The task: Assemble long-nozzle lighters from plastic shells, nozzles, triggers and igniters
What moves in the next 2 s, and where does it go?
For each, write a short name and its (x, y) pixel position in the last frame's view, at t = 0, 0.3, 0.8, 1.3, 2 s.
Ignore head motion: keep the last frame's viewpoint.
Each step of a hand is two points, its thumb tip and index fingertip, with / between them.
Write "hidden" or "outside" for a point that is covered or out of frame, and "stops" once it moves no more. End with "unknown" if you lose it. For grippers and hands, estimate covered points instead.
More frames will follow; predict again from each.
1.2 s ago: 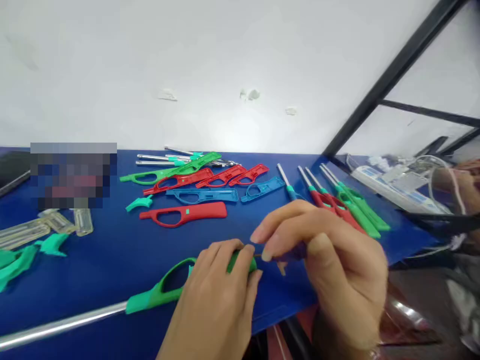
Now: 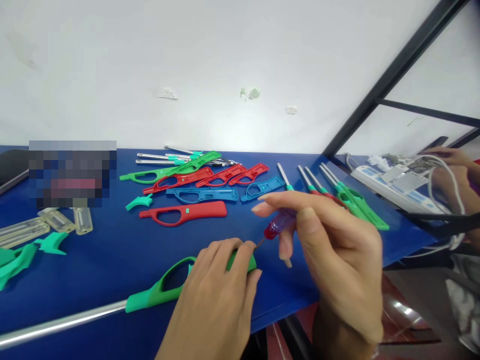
screwdriver with purple handle: (272, 230) (270, 240) (270, 246) (273, 231) (294, 237)
right hand: (292, 209)/(264, 204) (267, 238)/(268, 234) (255, 244)/(270, 238) (274, 217)/(278, 212) (281, 222)/(317, 224)

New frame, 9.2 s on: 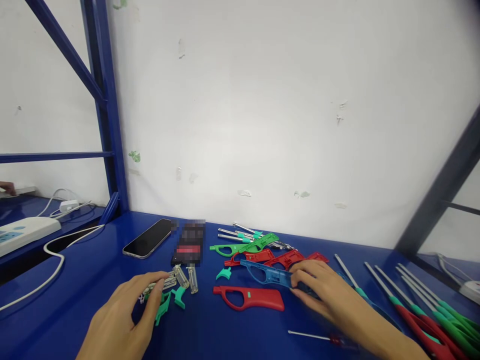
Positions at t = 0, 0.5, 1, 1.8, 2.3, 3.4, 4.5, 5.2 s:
blue lighter shell half: (271, 275) (241, 355) outside outside outside outside outside outside
metal nozzle with teal collar and wires: hidden hidden hidden (253, 189) (244, 262) outside outside outside
left hand: (161, 281)/(165, 278) (166, 283)/(171, 277) (164, 283)/(171, 276) (163, 287)/(171, 280) (160, 289)/(167, 266) outside outside/(179, 350) outside/(175, 349)
right hand: (295, 289)/(295, 291) outside (254, 247)/(252, 236) (253, 202)/(254, 193) (273, 274)/(271, 271) (244, 358)/outside outside/(230, 338) outside

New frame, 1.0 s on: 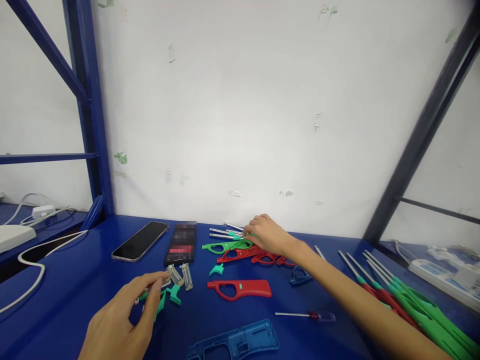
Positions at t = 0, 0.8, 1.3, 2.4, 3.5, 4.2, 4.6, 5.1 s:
blue lighter shell half: (236, 342) (236, 342) (236, 342) (234, 357) (225, 350) stops
metal nozzle with teal collar and wires: hidden (243, 190) (236, 255) outside (178, 350) stops
left hand: (159, 282)/(165, 276) (159, 285)/(166, 280) (158, 286)/(162, 265) outside/(192, 348) (161, 359)/(177, 342) outside/(172, 342) outside/(201, 349) outside/(201, 351)
right hand: (244, 244)/(242, 234) (242, 202)/(243, 193) (261, 263)/(259, 261) (238, 339)/(245, 347) (236, 345)/(224, 326) (244, 349)/(232, 351) (244, 348)/(230, 348) (252, 348)/(237, 346)

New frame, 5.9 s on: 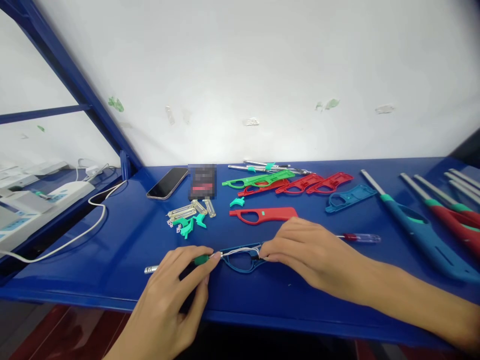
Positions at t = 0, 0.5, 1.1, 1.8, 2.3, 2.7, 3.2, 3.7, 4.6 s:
left hand: (200, 275)/(224, 259) (199, 276)/(224, 258) (200, 275)/(222, 260) (200, 275)/(223, 259) (202, 273)/(224, 257) (201, 274)/(223, 258) (202, 275)/(224, 258) (190, 251)/(205, 241) (187, 230)/(183, 230)
right hand: (272, 255)/(262, 259) (271, 251)/(264, 257) (268, 248)/(259, 257) (272, 239)/(269, 246) (268, 249)/(263, 253) (268, 252)/(266, 258) (274, 257)/(268, 256) (274, 251)/(268, 253) (259, 258)/(260, 256)

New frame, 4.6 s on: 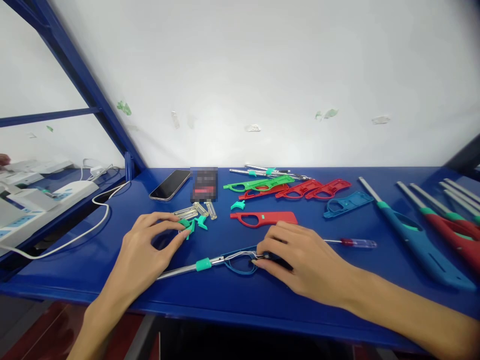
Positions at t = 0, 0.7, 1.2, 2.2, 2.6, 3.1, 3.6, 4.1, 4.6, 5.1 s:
blue lighter shell half: (251, 260) (251, 262) (251, 262) (251, 272) (250, 273) (249, 275) (249, 278) (254, 277) (260, 271) (260, 271)
metal nozzle with teal collar and wires: (203, 264) (202, 265) (202, 264) (197, 269) (184, 270) (194, 273) (193, 273) (193, 272) (194, 272) (200, 274)
teal plastic trigger: (187, 226) (186, 227) (184, 225) (245, 261) (244, 264) (234, 258) (235, 259) (234, 263) (230, 267) (220, 265)
left hand: (189, 230)/(185, 230) (190, 232)/(181, 229) (184, 229)/(175, 234) (223, 263)/(238, 261) (244, 270)/(255, 248) (236, 265)/(244, 242) (236, 265)/(246, 244) (233, 268)/(241, 254) (230, 268)/(241, 247) (230, 271)/(227, 253)
right hand: (259, 260)/(260, 258) (259, 256)/(260, 257) (259, 259)/(260, 260) (258, 262)/(258, 259) (256, 269)/(259, 266) (256, 266)/(260, 264) (254, 272)/(259, 267) (256, 262)/(257, 260) (257, 264)/(257, 262) (257, 260)/(256, 264)

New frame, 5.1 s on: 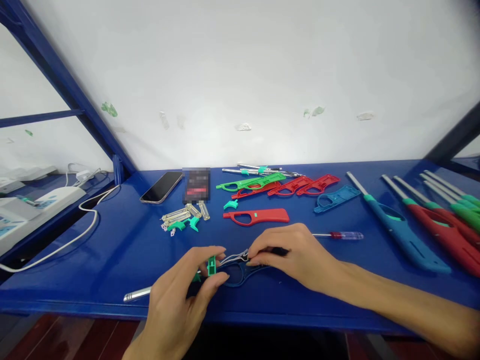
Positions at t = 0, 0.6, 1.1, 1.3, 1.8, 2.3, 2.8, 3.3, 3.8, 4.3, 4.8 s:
teal plastic trigger: (211, 266) (216, 258) (231, 264) (238, 271) (233, 265) stops
left hand: (221, 272)/(219, 253) (214, 264)/(223, 251) (226, 268)/(236, 251) (232, 277)/(242, 256) (231, 272)/(232, 266) (233, 274)/(233, 266) (233, 275)/(238, 267) (231, 275)/(237, 268) (224, 271)/(234, 272) stops

